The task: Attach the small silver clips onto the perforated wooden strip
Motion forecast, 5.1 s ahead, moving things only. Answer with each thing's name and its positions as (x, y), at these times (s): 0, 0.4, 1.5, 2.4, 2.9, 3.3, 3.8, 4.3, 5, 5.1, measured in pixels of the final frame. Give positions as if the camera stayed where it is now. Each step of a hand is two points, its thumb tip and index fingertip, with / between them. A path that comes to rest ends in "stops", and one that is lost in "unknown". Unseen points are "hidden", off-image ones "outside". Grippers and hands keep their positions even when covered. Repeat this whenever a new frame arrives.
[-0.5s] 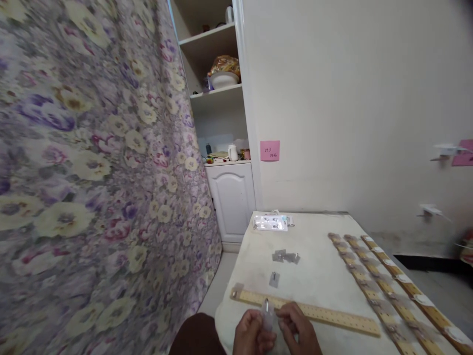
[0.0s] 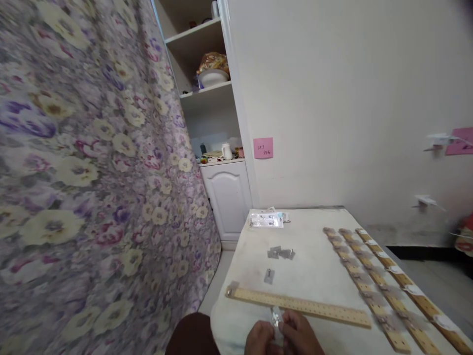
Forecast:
small silver clip with clear backing: (276, 318) (271, 321) (242, 297) (245, 296) (245, 296) stops
left hand: (272, 318)/(272, 332) (263, 314)/(262, 324) (242, 295)/(242, 308) (244, 295)/(245, 305) (244, 294)/(245, 305) (245, 296)/(245, 304) (245, 293)/(245, 305) (245, 294)/(245, 304) (248, 301)/(248, 307) (249, 300)/(248, 307)
right hand: (278, 324)/(282, 329) (274, 315)/(277, 321) (249, 286)/(244, 285) (250, 293)/(245, 289) (251, 292)/(247, 288) (250, 292)/(247, 288) (250, 292)/(248, 287) (249, 292)/(247, 282) (274, 269)/(273, 273) (274, 269)/(275, 275)

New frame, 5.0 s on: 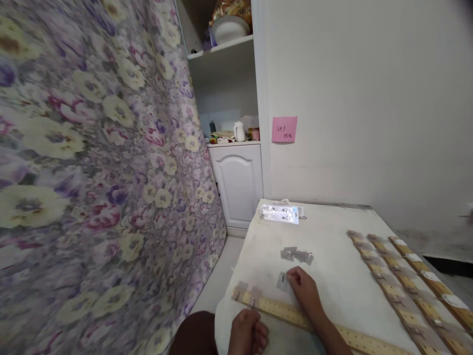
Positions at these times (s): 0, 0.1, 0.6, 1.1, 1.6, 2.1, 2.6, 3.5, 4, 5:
small silver clip with clear backing: (283, 281) (283, 281) (281, 279) (281, 300) (280, 315) (285, 325) (284, 322) (272, 309) stops
left hand: (258, 312)/(257, 318) (260, 311)/(258, 319) (262, 310)/(260, 320) (266, 312)/(272, 321) (276, 308)/(276, 322) (281, 314)/(280, 328) (280, 316)/(277, 330) (268, 312)/(269, 320) stops
right hand: (290, 277)/(288, 279) (290, 275)/(290, 282) (285, 276)/(285, 284) (285, 303)/(282, 306) (290, 325)/(280, 327) (294, 312)/(289, 304) (288, 306)/(287, 309) (276, 292)/(273, 296) (277, 296)/(274, 297) (276, 299)/(275, 297)

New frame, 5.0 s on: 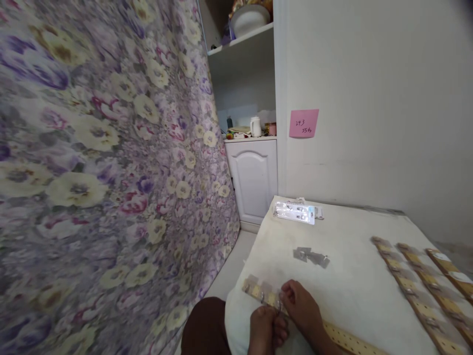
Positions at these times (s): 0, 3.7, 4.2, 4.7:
small silver clip with clear backing: hidden (311, 312) (311, 319) (311, 326)
left hand: (276, 309)/(279, 315) (314, 328)/(313, 334) (313, 333)/(308, 332) (310, 326)/(305, 338)
right hand: (286, 295)/(284, 293) (324, 316)/(323, 318) (322, 319)/(319, 316) (318, 312)/(308, 302)

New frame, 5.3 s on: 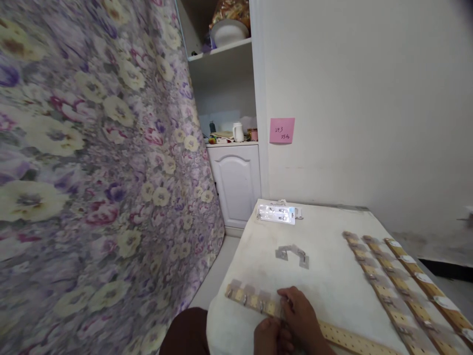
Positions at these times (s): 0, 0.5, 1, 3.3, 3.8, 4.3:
small silver clip with clear backing: (304, 261) (304, 261) (304, 261) (301, 257) (314, 282) (321, 323)
right hand: (286, 301)/(280, 295) (286, 305)/(280, 296) (286, 307)/(281, 296) (306, 257)/(305, 262) (318, 284)/(318, 289) (323, 320)/(319, 319)

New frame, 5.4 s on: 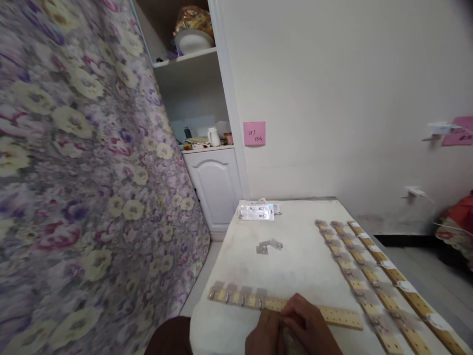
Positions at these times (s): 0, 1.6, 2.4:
right hand: (286, 318)/(285, 324) (288, 300)/(284, 297) (284, 302)/(281, 293)

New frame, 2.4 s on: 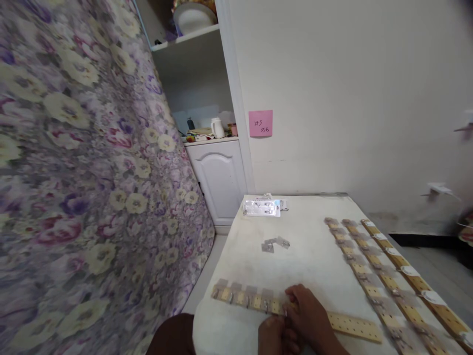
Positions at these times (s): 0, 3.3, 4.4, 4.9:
right hand: (292, 306)/(288, 296) (320, 312)/(313, 315) (309, 304)/(301, 302) (311, 306)/(303, 300)

